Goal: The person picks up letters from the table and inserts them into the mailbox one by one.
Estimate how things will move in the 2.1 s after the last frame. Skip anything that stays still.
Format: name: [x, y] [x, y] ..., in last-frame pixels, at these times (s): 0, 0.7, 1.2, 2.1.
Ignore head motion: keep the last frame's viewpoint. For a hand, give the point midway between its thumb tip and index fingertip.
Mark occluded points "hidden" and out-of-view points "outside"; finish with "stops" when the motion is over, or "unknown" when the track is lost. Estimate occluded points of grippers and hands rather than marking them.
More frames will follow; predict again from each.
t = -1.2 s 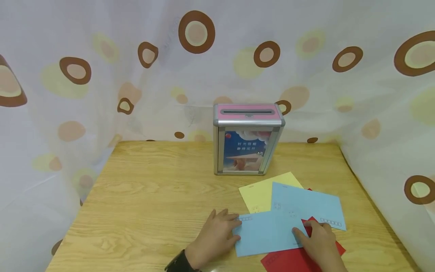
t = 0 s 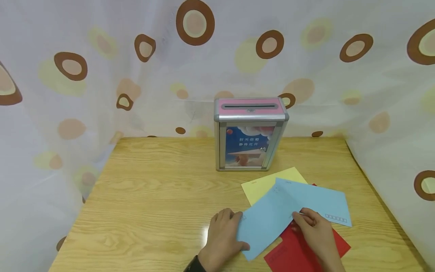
light blue envelope: [268, 221] [266, 209] [262, 207] [257, 197]
left hand: [250, 226] [245, 220] [242, 223] [240, 204]
right hand: [296, 208] [291, 194] [290, 188] [284, 178]

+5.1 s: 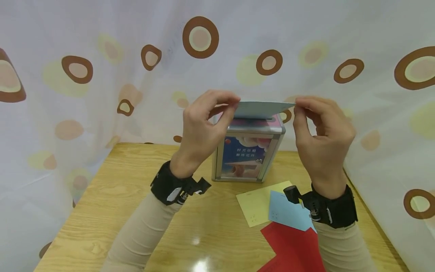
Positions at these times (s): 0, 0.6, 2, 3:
light blue envelope: [260, 110] [254, 111] [252, 116] [250, 118]
left hand: [242, 105] [237, 107] [237, 120] [236, 125]
right hand: [298, 105] [292, 107] [282, 119] [277, 124]

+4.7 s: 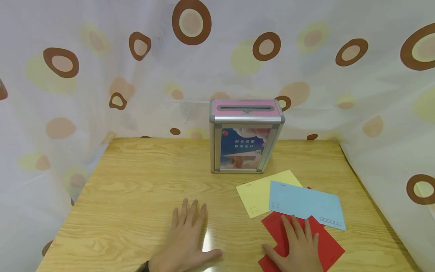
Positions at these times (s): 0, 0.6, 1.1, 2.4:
red envelope: [302, 249] [299, 249] [294, 250] [258, 236]
right hand: [276, 225] [321, 232] [319, 241] [280, 212]

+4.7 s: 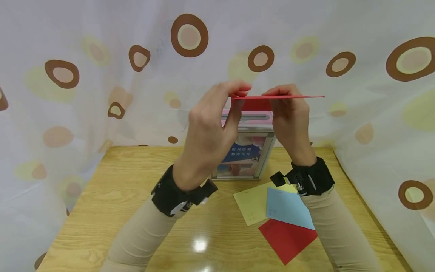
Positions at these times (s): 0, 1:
red envelope: [262, 103] [254, 108]
left hand: [251, 95] [246, 105]
right hand: [271, 97] [262, 106]

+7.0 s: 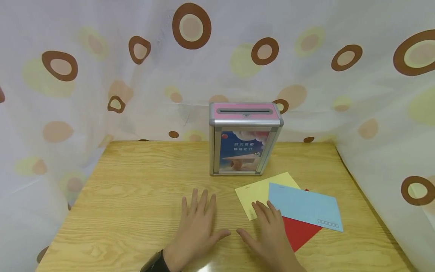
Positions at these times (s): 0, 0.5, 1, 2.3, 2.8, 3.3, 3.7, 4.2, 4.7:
light blue envelope: [304, 206] [304, 206] [303, 206] [252, 232] [247, 235] [248, 231] [244, 222] [249, 207] [253, 174]
yellow envelope: [260, 194] [260, 194] [260, 194] [225, 214] [209, 224] [205, 223] [202, 218] [216, 226] [216, 226]
red envelope: [298, 232] [298, 232] [298, 232] [266, 262] [263, 262] [262, 258] [258, 253] [263, 244] [268, 230]
left hand: [227, 209] [212, 219] [211, 219] [238, 226] [237, 228] [237, 223] [235, 214] [235, 197] [235, 173]
right hand: [250, 213] [273, 225] [324, 213] [278, 218] [266, 220] [265, 209] [261, 203] [268, 190] [274, 169]

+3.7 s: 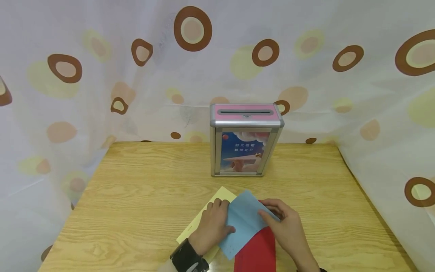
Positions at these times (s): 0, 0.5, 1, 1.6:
light blue envelope: [245, 222] [249, 207] [253, 174] [250, 132]
yellow envelope: [202, 218] [214, 224] stops
red envelope: [258, 252] [263, 243] [268, 230] [268, 230]
left hand: [236, 215] [236, 198] [236, 174] [231, 134]
right hand: [262, 204] [268, 191] [274, 169] [295, 124]

